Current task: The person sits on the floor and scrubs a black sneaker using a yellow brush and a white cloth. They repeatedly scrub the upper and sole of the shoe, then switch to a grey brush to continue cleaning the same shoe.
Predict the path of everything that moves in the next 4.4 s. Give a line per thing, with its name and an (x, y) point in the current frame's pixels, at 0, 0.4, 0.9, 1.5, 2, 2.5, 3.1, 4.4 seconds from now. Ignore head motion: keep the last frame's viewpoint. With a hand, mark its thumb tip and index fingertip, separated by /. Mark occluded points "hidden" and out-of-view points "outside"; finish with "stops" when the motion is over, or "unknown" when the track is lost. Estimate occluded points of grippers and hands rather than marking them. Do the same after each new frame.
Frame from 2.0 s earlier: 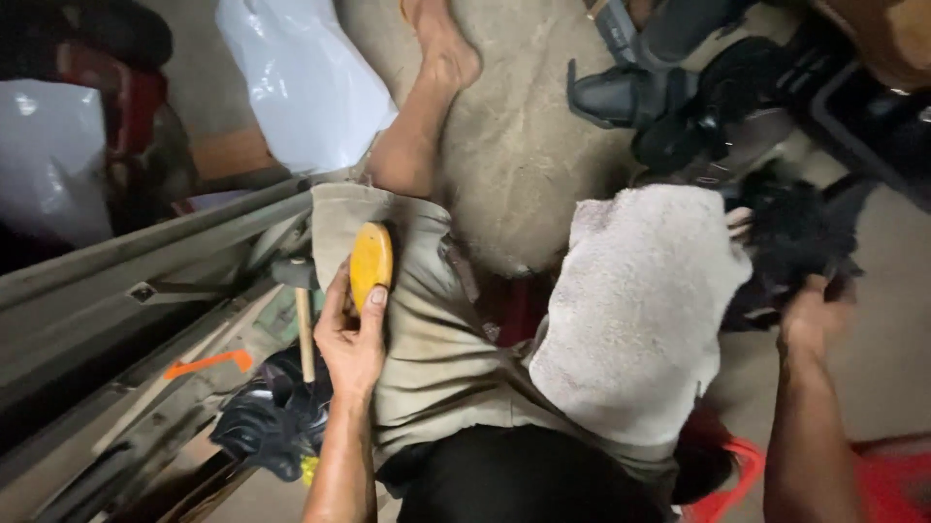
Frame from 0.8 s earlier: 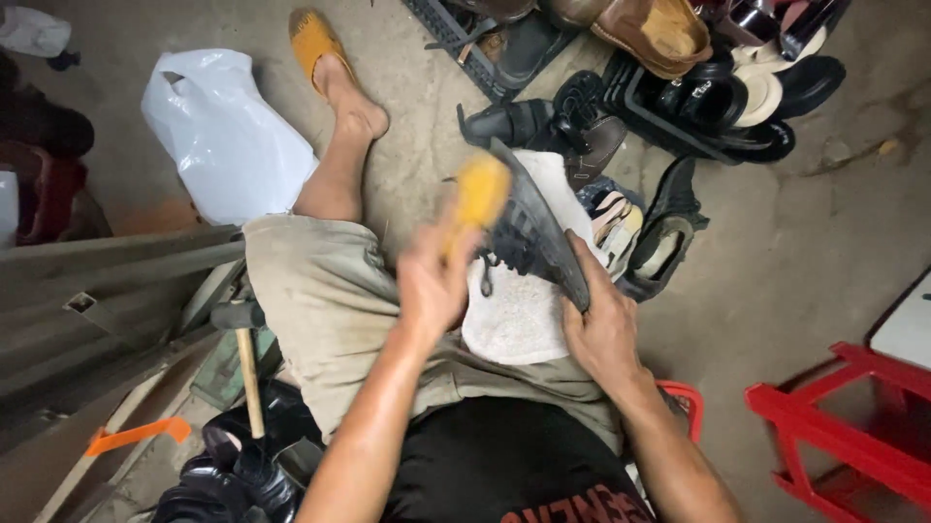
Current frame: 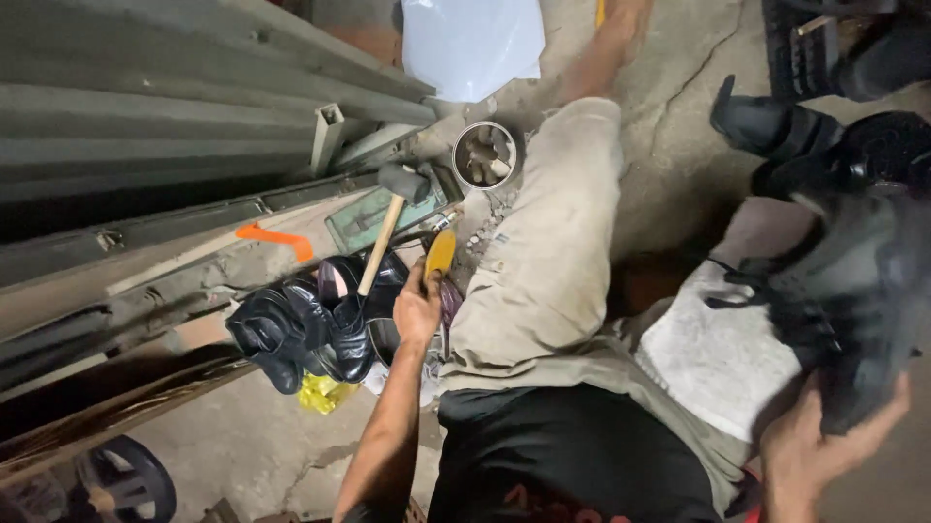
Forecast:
yellow wooden shoe brush: (439, 257) (472, 153) (471, 152) (471, 152) hidden hidden hidden hidden
rubber mallet with wooden handle: (397, 200) (397, 200) (397, 200) (392, 187) (663, 310) (767, 300) (704, 282) (759, 193)
black lace-up sneaker: (851, 305) (889, 382) (889, 404) (907, 374) (831, 281) (864, 323) (877, 303) (882, 358)
left hand: (433, 276)/(426, 255) (468, 198)/(461, 162) (408, 215)/(397, 208) (394, 220)/(380, 222) (659, 346)/(651, 343) (764, 330)/(797, 301) (729, 334)/(710, 339) (771, 280)/(771, 300)
right hand: (822, 377)/(887, 364) (845, 439)/outside (857, 446)/(865, 455) (885, 439)/(913, 443) (815, 364)/(886, 326) (842, 383)/(911, 352) (842, 364)/outside (816, 389)/outside

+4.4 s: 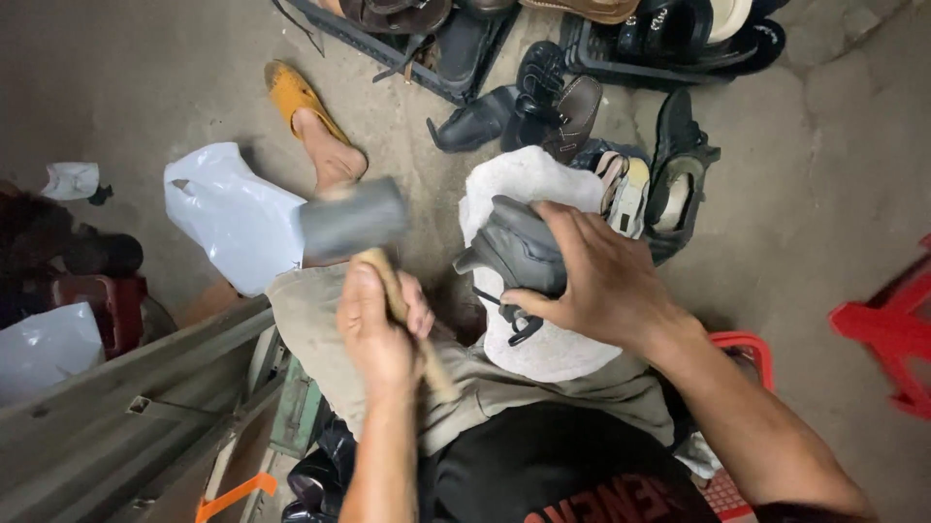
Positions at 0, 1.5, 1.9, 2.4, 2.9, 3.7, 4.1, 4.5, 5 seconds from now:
rubber mallet with wooden handle: (361, 235) (435, 280) (438, 351) (437, 332) (470, 284) (497, 287) (480, 246) (504, 257) (445, 270)
black lace-up sneaker: (521, 251) (576, 267) (598, 321) (633, 307) (593, 266) (622, 251) (605, 254) (597, 267) (577, 272)
left hand: (400, 278)/(421, 285) (414, 349)/(434, 367) (461, 377)/(443, 350) (469, 368)/(475, 416) (465, 334)/(442, 360) (473, 332)/(471, 305) (464, 291)/(458, 261) (485, 299)/(479, 259) (446, 314)/(449, 342)
right hand: (507, 305)/(536, 206) (572, 274)/(605, 186) (628, 319)/(631, 242) (658, 316)/(702, 236) (596, 248)/(637, 206) (658, 249)/(692, 204) (638, 273)/(679, 193) (592, 310)/(595, 205) (538, 251)/(536, 214)

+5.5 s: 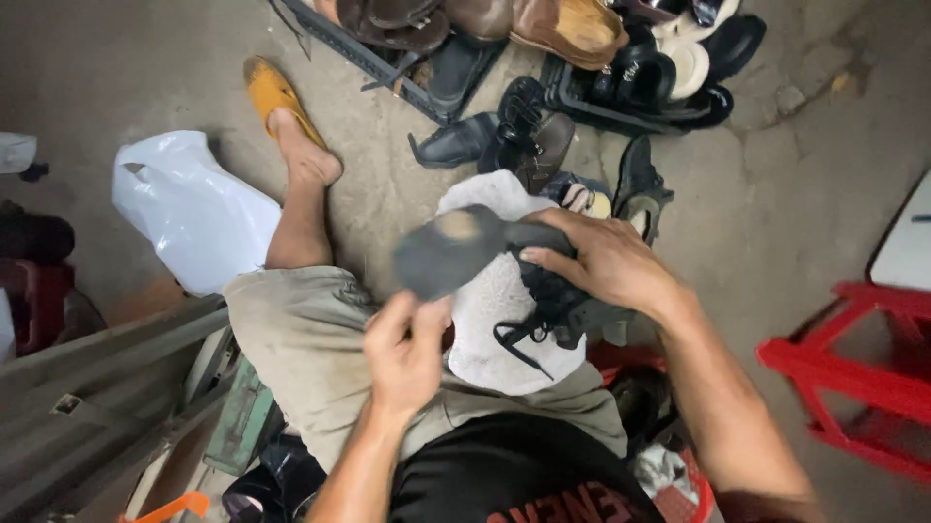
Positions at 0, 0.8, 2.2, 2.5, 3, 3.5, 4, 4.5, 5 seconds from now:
rubber mallet with wooden handle: (447, 254) (443, 245) (406, 212) (437, 238) (443, 238) (434, 275) (425, 327) (433, 286) (397, 266)
black lace-up sneaker: (560, 283) (565, 270) (547, 253) (563, 259) (563, 228) (564, 218) (558, 231) (592, 259) (570, 281)
left hand: (437, 291)/(437, 329) (433, 280)/(448, 313) (418, 252)/(442, 256) (429, 271)/(449, 297) (429, 271)/(438, 288) (419, 315)/(434, 320) (434, 343)/(435, 361) (417, 315)/(428, 317) (384, 297)/(413, 320)
right hand: (528, 253)/(517, 224) (545, 240)/(539, 217) (525, 197)/(511, 204) (557, 218)/(544, 221) (581, 210)/(565, 210) (592, 197)/(572, 196) (618, 175)/(589, 174) (667, 213)/(655, 223) (645, 282)/(622, 289)

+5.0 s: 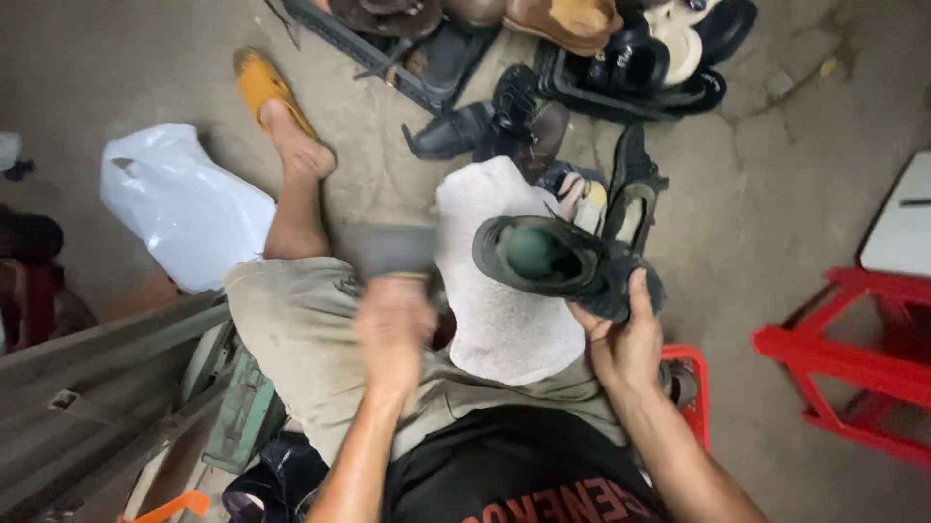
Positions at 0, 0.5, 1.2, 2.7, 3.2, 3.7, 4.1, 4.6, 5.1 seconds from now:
rubber mallet with wooden handle: (394, 253) (390, 235) (431, 262) (467, 278) (394, 291) (441, 291) (379, 261) (408, 256) (372, 247)
black lace-up sneaker: (567, 264) (556, 283) (535, 252) (504, 193) (508, 203) (558, 247) (525, 268) (541, 254) (559, 242)
left hand: (382, 284)/(412, 307) (394, 273)/(419, 276) (419, 304)/(424, 305) (459, 312)/(454, 278) (398, 334)/(406, 335) (441, 330)/(425, 292) (395, 307)/(392, 291) (413, 298)/(418, 293) (405, 278)/(417, 308)
right hand: (642, 262)/(620, 271) (610, 318)/(608, 279) (567, 306)/(555, 285) (514, 246)/(518, 188) (511, 180)/(531, 170) (561, 298)/(574, 315) (517, 314)/(528, 324) (516, 279)/(544, 328) (532, 261)/(532, 313)

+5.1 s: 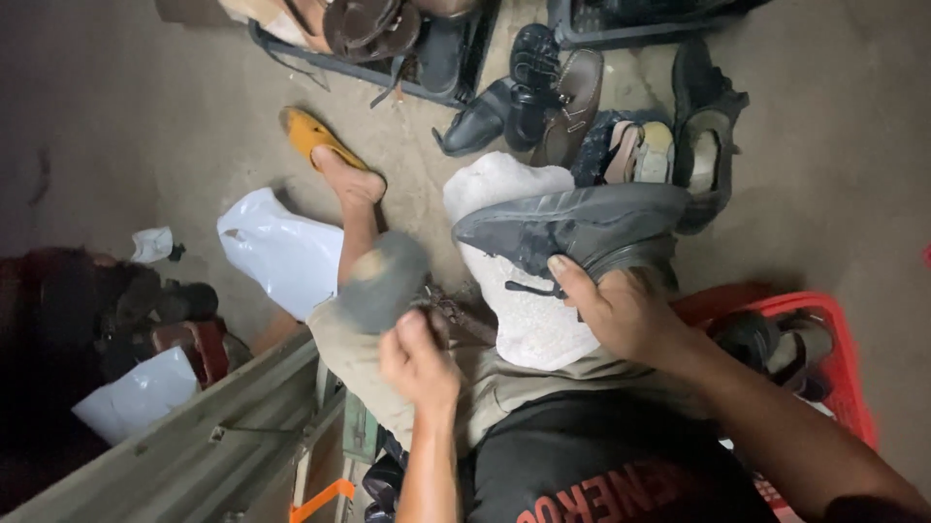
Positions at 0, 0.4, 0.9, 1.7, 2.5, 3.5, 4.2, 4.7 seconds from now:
rubber mallet with wooden handle: (383, 286) (413, 263) (402, 275) (443, 281) (442, 306) (366, 378) (438, 291) (450, 299)
black lace-up sneaker: (575, 232) (586, 230) (535, 257) (533, 245) (519, 242) (464, 262) (523, 207) (523, 219)
left hand: (418, 307)/(437, 332) (416, 295)/(436, 309) (412, 315)/(419, 314) (439, 329)/(431, 305) (437, 345)/(443, 335) (375, 414)/(370, 409) (445, 330)/(429, 303) (442, 352)/(439, 332)
right hand: (543, 262)/(565, 310) (555, 264)/(558, 273) (513, 295)/(522, 291) (513, 289)/(533, 295) (508, 280)/(542, 279) (449, 313)/(516, 323) (522, 296)/(514, 281) (500, 321)/(527, 324)

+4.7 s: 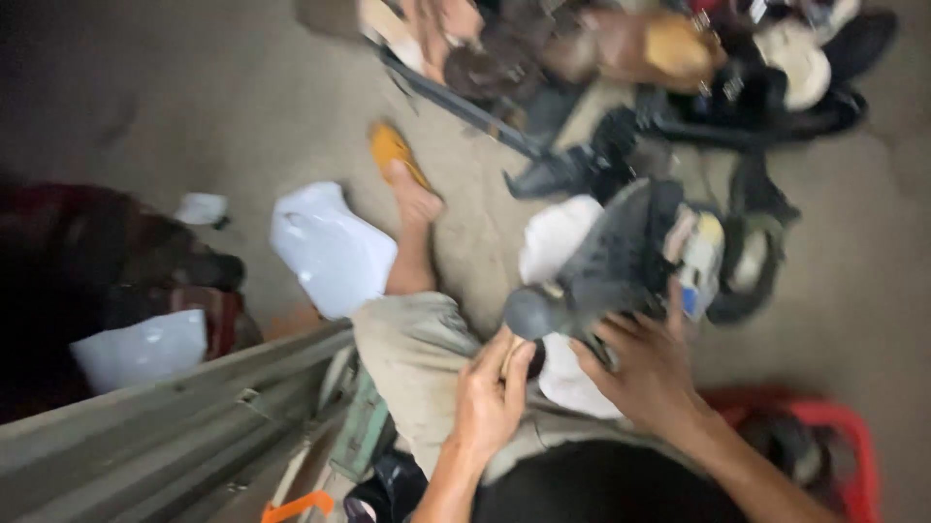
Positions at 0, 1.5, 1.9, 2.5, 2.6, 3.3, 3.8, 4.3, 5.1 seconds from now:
rubber mallet with wooden handle: (534, 314) (518, 317) (501, 282) (504, 210) (511, 273) (516, 242) (518, 273) (537, 226) (545, 285)
black lace-up sneaker: (618, 259) (582, 251) (568, 270) (586, 261) (588, 264) (626, 313) (644, 348) (638, 342) (702, 332)
left hand: (516, 361)/(513, 343) (520, 353)/(511, 316) (510, 307)/(516, 318) (507, 245)/(513, 254) (505, 291)/(502, 312) (507, 271)/(501, 301) (506, 289)/(491, 323) (517, 254)/(501, 287) (563, 330)/(543, 290)
right hand: (574, 346)/(599, 356) (571, 333)/(599, 341) (562, 365)/(568, 357) (577, 353)/(557, 331) (582, 356)/(558, 337) (626, 405)/(648, 400) (701, 431)/(695, 402) (724, 410)/(687, 388) (654, 328)/(646, 317)

